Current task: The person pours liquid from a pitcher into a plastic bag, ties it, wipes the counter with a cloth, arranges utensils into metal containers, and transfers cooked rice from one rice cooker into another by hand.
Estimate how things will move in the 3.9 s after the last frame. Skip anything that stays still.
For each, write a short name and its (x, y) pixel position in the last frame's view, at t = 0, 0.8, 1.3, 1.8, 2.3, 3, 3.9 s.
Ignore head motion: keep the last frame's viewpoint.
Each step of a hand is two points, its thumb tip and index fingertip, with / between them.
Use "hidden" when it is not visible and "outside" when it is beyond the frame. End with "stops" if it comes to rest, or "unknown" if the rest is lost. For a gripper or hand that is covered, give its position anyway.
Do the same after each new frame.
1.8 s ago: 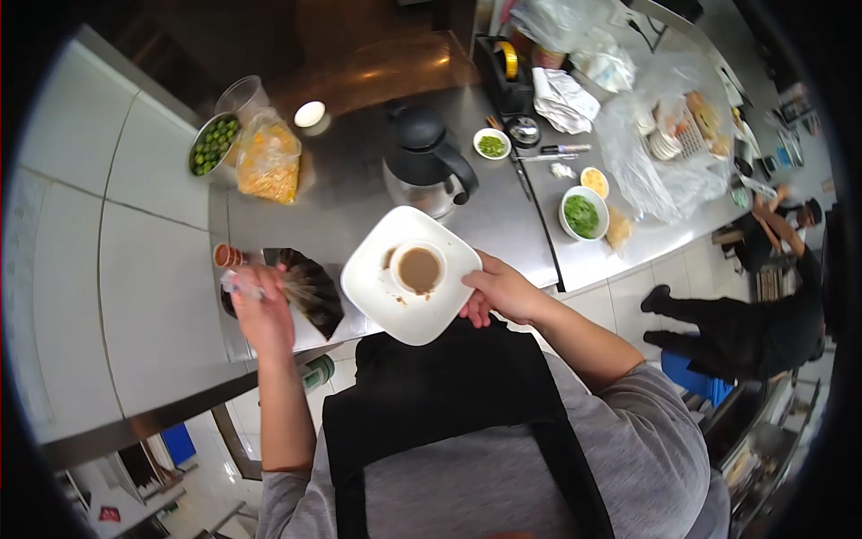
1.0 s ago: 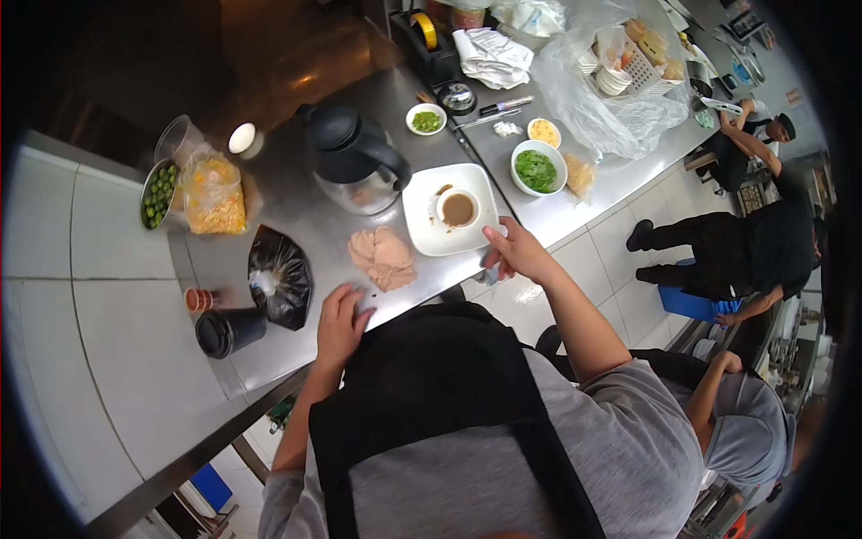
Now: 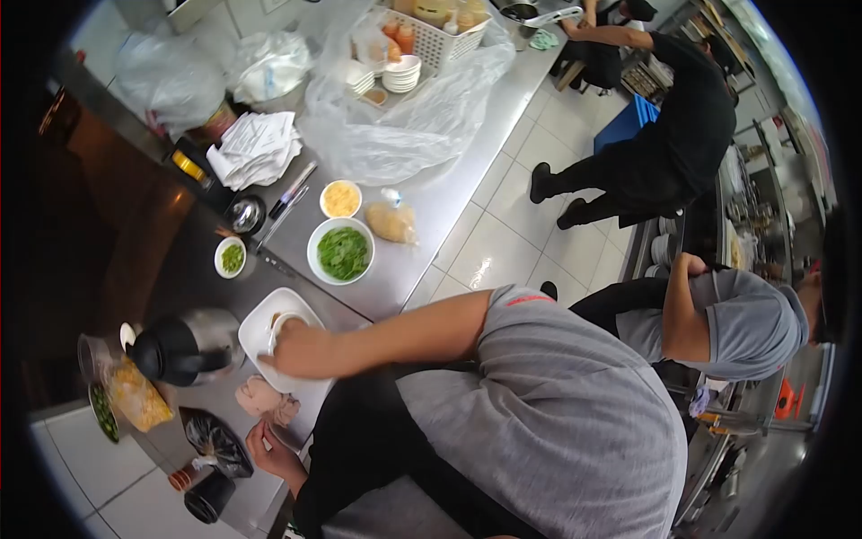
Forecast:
left hand: (265, 428)/(262, 422) (260, 406)/(243, 394) (260, 415)/(241, 397) (271, 427)/(250, 422) (431, 327)/(424, 314) (497, 161)/(493, 145) (474, 123)/(464, 107)
right hand: (287, 365)/(281, 358) (351, 356)/(365, 346) (344, 320)/(353, 320) (421, 365)/(427, 358) (531, 287)/(525, 278) (546, 136)/(540, 134) (544, 45)/(536, 51)

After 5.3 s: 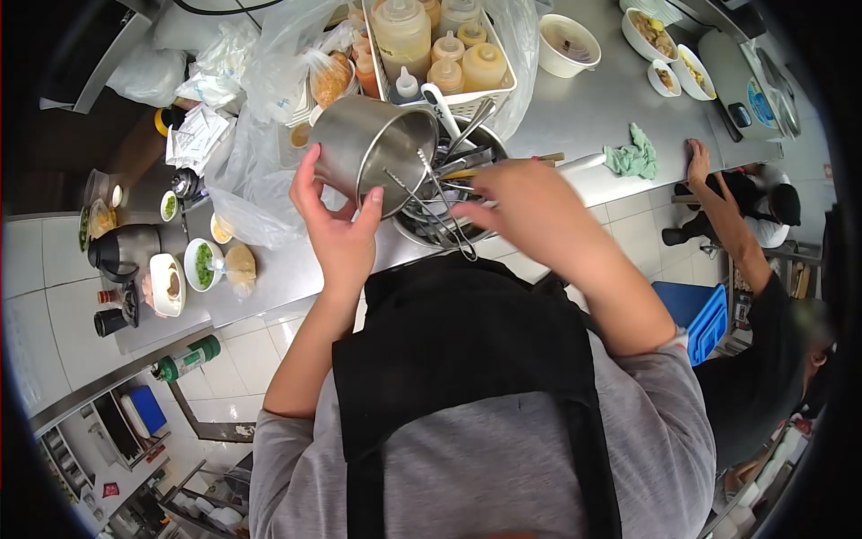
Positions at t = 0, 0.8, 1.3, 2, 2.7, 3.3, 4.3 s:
small steel pot: (373, 152) (318, 206) (339, 228) (354, 231) (355, 232) (363, 238) (331, 243)
thin metal tongs: (438, 209) (309, 236) (309, 236) (309, 236) (309, 236) (309, 236) hidden
bunch of metal cutlery: (448, 172) (448, 172) (453, 189) (452, 181) (346, 233) (362, 230) (370, 237)
wooden tongs with red band: (505, 166) (505, 166) (505, 166) (542, 143) (436, 154) (403, 234) (408, 234)
long white ladle: (572, 166) (572, 166) (572, 166) (572, 166) (572, 166) (547, 170) (535, 149)
left hand: (381, 193)/(317, 150) (273, 227)/(285, 209) (294, 240)/(306, 226) (310, 238)/(316, 224) (308, 235)/(329, 225) (321, 240)/(320, 233) (407, 259)/(352, 160)
right hand: (470, 206)/(489, 197) (464, 162)/(459, 149) (445, 182)/(444, 175) (455, 164)/(455, 160) (363, 233)/(361, 220) (463, 184)/(469, 179) (438, 222)/(444, 218)

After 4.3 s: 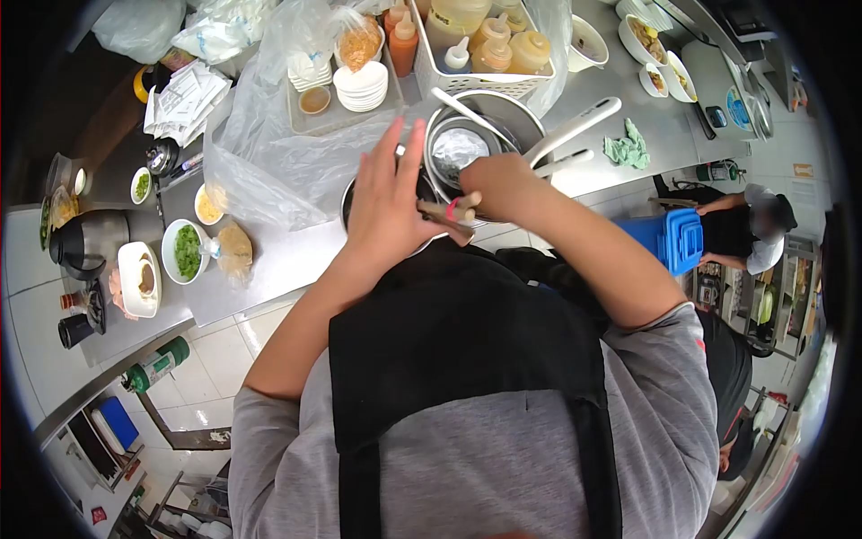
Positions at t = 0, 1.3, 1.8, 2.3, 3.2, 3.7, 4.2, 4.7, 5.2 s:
small steel pot: (377, 213) (377, 213) (377, 213) (377, 213) (416, 162) (492, 143) (475, 146) (506, 165) (645, 169)
large steel pot: (485, 146) (485, 146) (485, 146) (485, 146) (496, 159) (505, 168) (484, 163) (505, 181) (637, 178)
bunch of metal cutlery: (420, 209) (363, 204) (366, 205) (369, 186) (425, 140) (512, 139) (501, 134) (533, 150) (659, 161)
wooden tongs with red band: (447, 209) (355, 129) (369, 155) (599, 130) (522, 184) (518, 219) (499, 216) (536, 229) (664, 227)
long white ladle: (559, 135) (549, 132) (549, 132) (549, 132) (549, 132) (570, 170) (533, 125) (554, 132) (668, 148)
left hand: (458, 233)/(419, 120) (355, 154)/(337, 126) (380, 182)/(372, 155) (375, 194)/(366, 170) (366, 155)/(382, 126) (467, 127)/(463, 91) (452, 170)/(444, 144) (475, 203)/(460, 157) (621, 192)/(607, 152)
right hand: (480, 197)/(482, 194) (437, 215)/(428, 203) (363, 182)/(367, 150) (670, 107)/(672, 94) (556, 131)/(562, 114) (547, 202)/(577, 152) (517, 203)/(534, 174) (547, 211)/(553, 175) (667, 216)/(679, 183)

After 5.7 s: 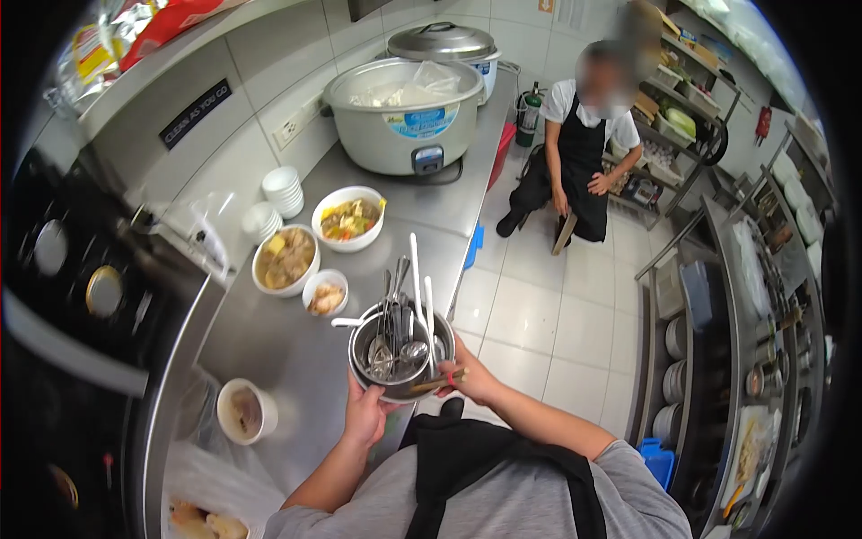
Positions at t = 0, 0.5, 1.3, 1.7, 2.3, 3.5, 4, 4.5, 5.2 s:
small steel pot: (392, 346) (390, 265) (387, 249) stops
large steel pot: (404, 352) (399, 274) (403, 264) stops
bunch of metal cutlery: (392, 330) (392, 258) (383, 245) stops
wooden tongs with red band: (438, 383) (438, 272) (434, 250) stops
long white ladle: (418, 287) (401, 221) (387, 211) stops
clear plastic bag: (431, 82) (431, 82) (429, 95) (428, 108) (361, 135) (433, 85) stops
large steel lid with black handle: (440, 40) (440, 40) (440, 40) (440, 40) (440, 40) (440, 50) (474, 29) (505, 71) (520, 87)
left hand: (383, 388)/(366, 354) (388, 301)/(361, 291) (444, 293)/(438, 296) (443, 291)/(436, 297) (406, 104)/(382, 101) (408, 108)/(386, 99) (442, 38)/(441, 35) (449, 31)/(450, 27) (443, 2)/(439, 1)
right hand: (439, 366)/(445, 327) (542, 289)/(539, 294) (434, 89)/(429, 93) (431, 113)/(429, 117) (354, 133)/(355, 142) (440, 25)/(431, 21) (481, 4)/outside (522, 65)/(526, 58) (533, 77)/(539, 81)

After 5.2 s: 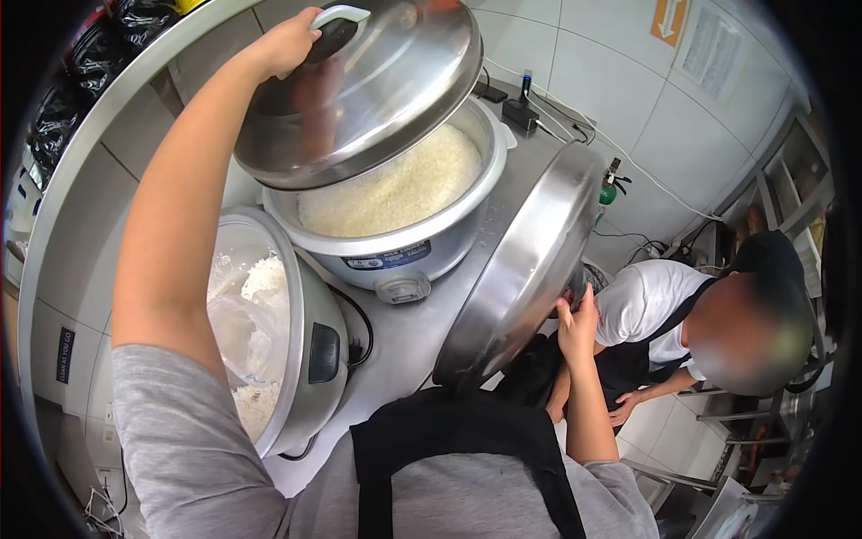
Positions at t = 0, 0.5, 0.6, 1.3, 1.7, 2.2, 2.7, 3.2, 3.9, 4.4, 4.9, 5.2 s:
clear plastic bag: (245, 321) (245, 321) (245, 321) (245, 321) (245, 321) (245, 321) (245, 321) (245, 321) (277, 355) (177, 393) (202, 384) (247, 301)
large steel lid with black handle: (525, 276) (549, 282) (527, 286) (309, 383) (198, 449) (176, 502) (183, 484) (181, 487) stops
steel lid with white handle: (357, 88) (243, 272) (204, 374) outside outside outside outside outside stops
left hand: (318, 33)/(324, 24) (205, 159)/(220, 136) (152, 263)/(162, 230) outside/(121, 530) outside outside outside outside/(175, 532) outside (203, 432)/(177, 411) (219, 442)/(209, 436) (178, 428)/(175, 436)
right hand: (552, 296)/(571, 292) (576, 320)/(586, 296) (568, 334)/(581, 307) (353, 466)/(364, 421) (180, 520)/(156, 494) (138, 516)/(124, 494) (152, 496)/(145, 476) (148, 497)/(140, 481) (289, 378)/(294, 364) (168, 361)/(189, 368) (210, 351)/(211, 344) (230, 301)/(234, 294)

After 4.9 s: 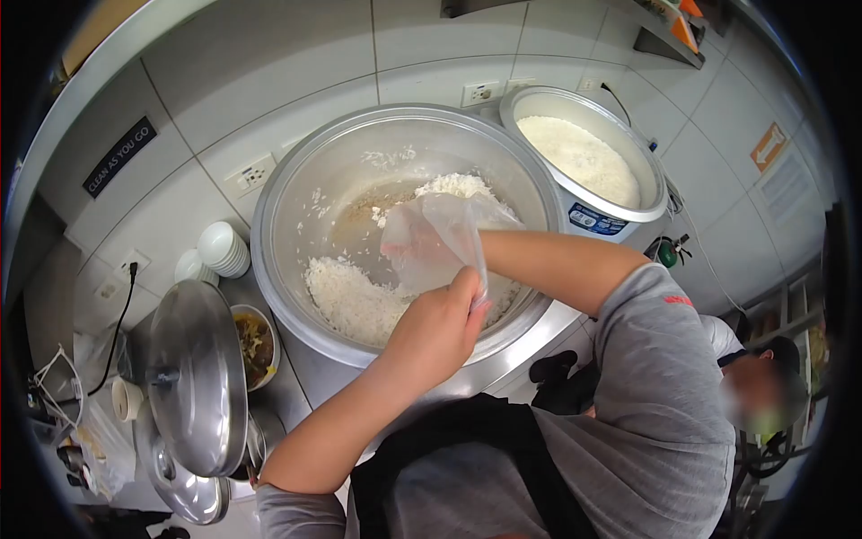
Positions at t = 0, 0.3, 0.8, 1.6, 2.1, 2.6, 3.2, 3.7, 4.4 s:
clear plastic bag: (438, 243) (458, 197) (470, 181) (483, 269) (640, 152) (613, 153) (488, 199) (470, 241) (440, 264)
clump of cooked rice: hidden (405, 268) (400, 259) (423, 291) (579, 117) hidden hidden hidden hidden
large slab of cooked rice: hidden hidden hidden hidden (475, 278) (475, 278) (475, 278) (402, 295) (384, 305)
left hand: (483, 305)/(470, 295) (369, 283)/(352, 293) (323, 258)/(329, 272) (321, 262)/(323, 265) (267, 289)/(250, 284) (274, 288)/(255, 282) (285, 290)/(267, 276) stops
right hand: (402, 223)/(394, 219) (430, 190)/(426, 186) (437, 193)/(431, 192) (438, 289)/(414, 269) (581, 151)/(578, 122) (567, 153)/(560, 103) (471, 244)/(471, 242) (424, 299)/(432, 277) (378, 280)/(372, 293)

